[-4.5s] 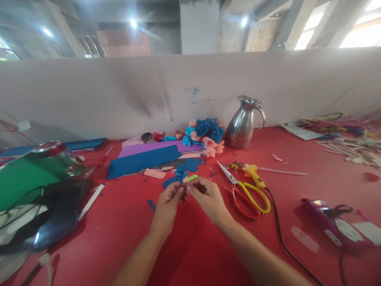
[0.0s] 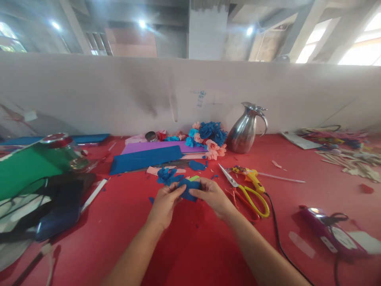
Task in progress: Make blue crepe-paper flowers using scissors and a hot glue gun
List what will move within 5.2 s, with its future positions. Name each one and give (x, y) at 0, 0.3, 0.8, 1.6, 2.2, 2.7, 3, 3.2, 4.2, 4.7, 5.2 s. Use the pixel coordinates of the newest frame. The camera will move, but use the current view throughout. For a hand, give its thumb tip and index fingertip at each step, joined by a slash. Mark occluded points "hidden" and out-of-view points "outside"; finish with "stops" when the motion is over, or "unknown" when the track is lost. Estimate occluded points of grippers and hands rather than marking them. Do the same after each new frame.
blue crepe-paper flower: (167, 176) (162, 175) (161, 175) (164, 180) (159, 177) (162, 179) (159, 177) (156, 176) (166, 179) stops
blue crepe-paper petal piece: (189, 190) (189, 187) (188, 185) (190, 179) (181, 182) (179, 190) (180, 188) (173, 190) (188, 191) (188, 193) (188, 195)
scissors with yellow and red handles: (244, 192) (244, 192) (244, 192) (244, 192) (238, 194) (244, 200) (234, 220) (226, 235) (220, 230) (223, 231) (224, 234)
left hand: (187, 185)/(183, 186) (185, 184)/(181, 184) (182, 180)/(179, 181) (191, 187)/(184, 182) (184, 186)/(177, 190) (179, 185)/(174, 189) (177, 183)/(174, 186) (175, 180)/(170, 186) (186, 188)/(175, 196) (188, 191)/(175, 197) (188, 192)/(179, 196)
right hand: (190, 190)/(190, 183) (194, 184)/(195, 188) (195, 183)/(196, 187) (194, 182)/(197, 185) (229, 191)/(227, 183) (241, 207)/(239, 190) (242, 242)/(232, 209) (238, 254)/(228, 229) (229, 236)/(218, 227) (244, 248)/(233, 228) unknown

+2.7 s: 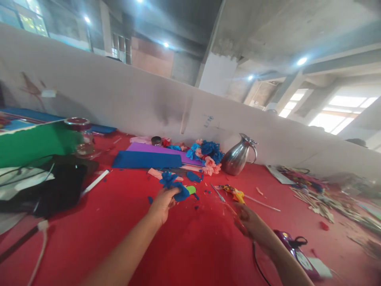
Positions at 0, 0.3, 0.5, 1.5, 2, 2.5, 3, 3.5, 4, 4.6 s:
blue crepe-paper flower: (168, 180) (166, 177) (164, 176) (175, 179) (175, 179) (176, 180) (176, 180) (176, 181) (170, 177) (174, 180)
blue crepe-paper petal piece: (181, 192) (182, 190) (177, 191) (192, 193) (191, 195) (192, 196) (192, 197) (192, 198) (183, 193) (188, 198)
scissors with yellow and red handles: (234, 212) (227, 224) (219, 236) (214, 232) (215, 234) (217, 234) (219, 235) (216, 231) (214, 212) (220, 206)
left hand: (182, 188)/(176, 191) (180, 185)/(177, 188) (181, 183)/(175, 187) (192, 190)/(179, 196) (193, 192)/(179, 197) (192, 194)/(183, 196) (192, 193)/(184, 197) (193, 195)/(186, 197) (186, 187)/(180, 191) (190, 189)/(183, 190)
right hand: (229, 219)/(229, 205) (230, 244)/(223, 218) (225, 255)/(218, 235) (219, 240)/(210, 232) (231, 250)/(222, 235) unknown

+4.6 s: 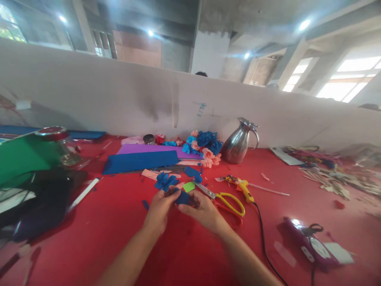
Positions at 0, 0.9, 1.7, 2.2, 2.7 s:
blue crepe-paper flower: (166, 182) (177, 187) (177, 187) (172, 185) (174, 184)
blue crepe-paper petal piece: (183, 199) (197, 206) (191, 199) (185, 200) (186, 199)
left hand: (183, 189)/(177, 190) (195, 201)/(194, 197) (189, 197)/(185, 198) (184, 198)/(180, 199) (185, 198)/(181, 197)
right hand: (182, 204)/(185, 198) (191, 201)/(189, 201) (225, 180)/(225, 176) (242, 188)/(245, 195) (239, 186)/(242, 188)

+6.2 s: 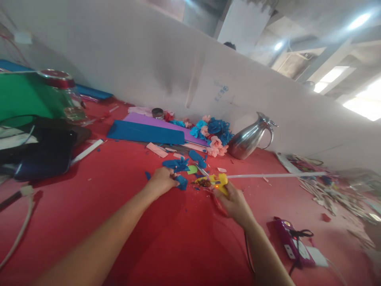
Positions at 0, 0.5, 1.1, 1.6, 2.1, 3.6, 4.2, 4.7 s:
blue crepe-paper flower: (180, 165) (185, 166) (189, 175) (195, 173) (191, 166) (198, 170) (197, 167) (196, 167)
blue crepe-paper petal piece: (182, 184) (185, 182) (190, 188) (209, 167) (209, 168) hidden hidden hidden
yellow hot glue gun: (219, 183) (239, 179) (245, 182) stops
left hand: (178, 184)/(173, 182) (182, 182)/(183, 177) (188, 187)/(191, 185) (193, 175)/(196, 173) (192, 172)/(188, 176) (195, 174)/(194, 170) (194, 172)/(191, 171) (192, 173)/(188, 172)
right hand: (215, 188)/(216, 189) (229, 176)/(230, 175) (192, 185)/(190, 188) (212, 165)/(210, 167) (214, 163)/(210, 167) (205, 167)/(201, 169) (208, 170)/(204, 172) (202, 175)/(202, 177)

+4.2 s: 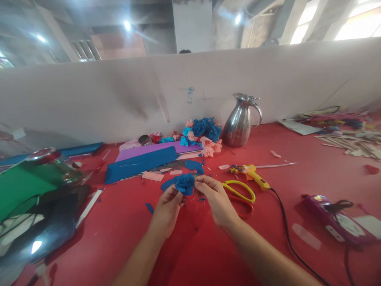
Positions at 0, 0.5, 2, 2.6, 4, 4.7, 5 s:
blue crepe-paper flower: (185, 184) (186, 183) (186, 195) (186, 182) stops
right hand: (194, 184)/(192, 187) (193, 191)/(193, 192) (200, 179)/(194, 189) (188, 193)/(189, 192) (186, 192)/(188, 195) (186, 193)/(186, 195) (186, 193)/(184, 196)

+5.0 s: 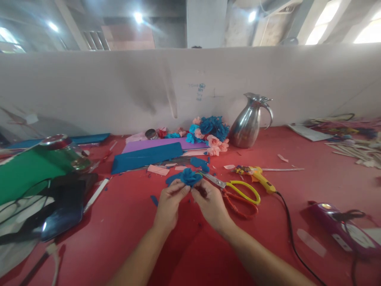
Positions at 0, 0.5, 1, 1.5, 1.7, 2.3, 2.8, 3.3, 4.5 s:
blue crepe-paper flower: (190, 178) (191, 176) (191, 177) (193, 183) (190, 189) (193, 188) (194, 173) (194, 176) (191, 180)
left hand: (191, 187)/(191, 185) (190, 186)/(191, 182) (189, 186)/(190, 184) (190, 189)/(190, 186) (192, 196)/(184, 197) (192, 194)/(190, 195) (193, 190)/(194, 181) (195, 191)/(198, 183) (193, 190)/(195, 187)
right hand: (192, 188)/(190, 191) (192, 188)/(191, 191) (193, 188)/(188, 190) (194, 188)/(196, 193) (195, 193)/(197, 195) (189, 198)/(197, 194) (193, 184)/(192, 192) (196, 183)/(193, 191) (196, 187)/(193, 197)

